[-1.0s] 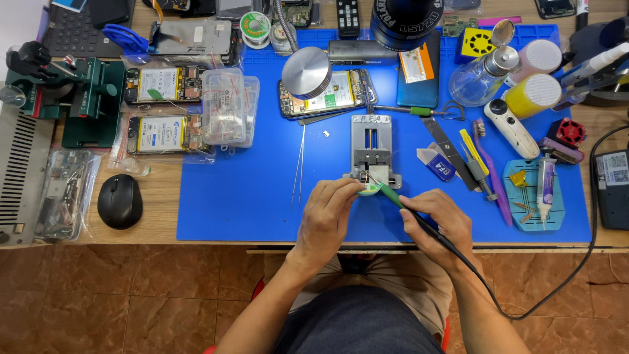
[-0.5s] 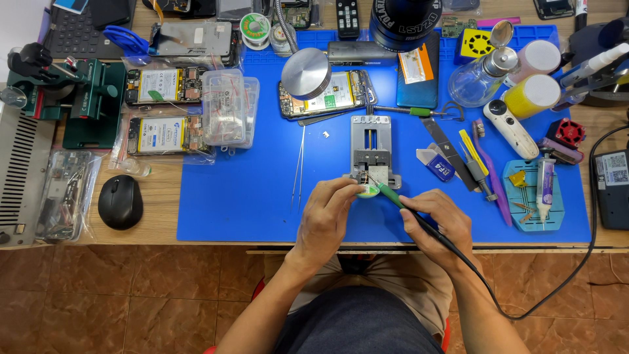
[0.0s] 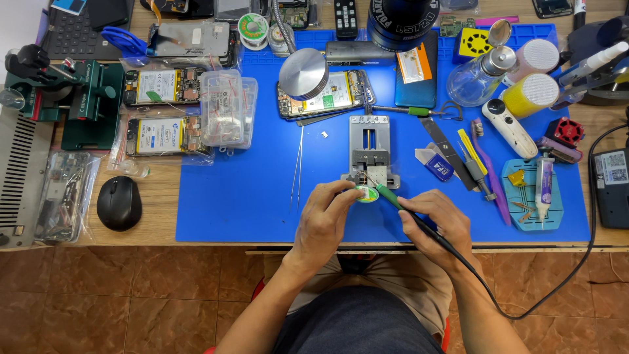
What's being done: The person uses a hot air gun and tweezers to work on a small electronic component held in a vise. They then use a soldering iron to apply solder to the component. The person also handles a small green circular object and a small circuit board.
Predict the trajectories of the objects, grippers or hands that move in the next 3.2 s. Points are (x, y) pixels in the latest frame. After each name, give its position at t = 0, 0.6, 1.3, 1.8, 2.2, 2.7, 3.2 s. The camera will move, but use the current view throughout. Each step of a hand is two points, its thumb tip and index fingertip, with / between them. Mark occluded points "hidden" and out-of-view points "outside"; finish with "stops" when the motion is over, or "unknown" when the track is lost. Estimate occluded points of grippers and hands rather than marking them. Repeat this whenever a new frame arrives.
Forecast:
green-handled soldering iron: (404, 207) (404, 209) (403, 213) (422, 206) (501, 191) outside outside
small green solder wick spool: (367, 194) (366, 194) (367, 195) (366, 195) (370, 194) (416, 220) (417, 218)
left hand: (349, 197)/(361, 191) (350, 199)/(362, 192) (350, 201)/(363, 194) (347, 201)/(361, 193) (360, 205)/(368, 193) (414, 233)/(415, 218) (415, 230)/(416, 217)
right hand: (400, 211)/(398, 201) (400, 212)/(400, 202) (401, 215)/(400, 208) (423, 208)/(423, 200) (501, 198)/(501, 187) outside outside

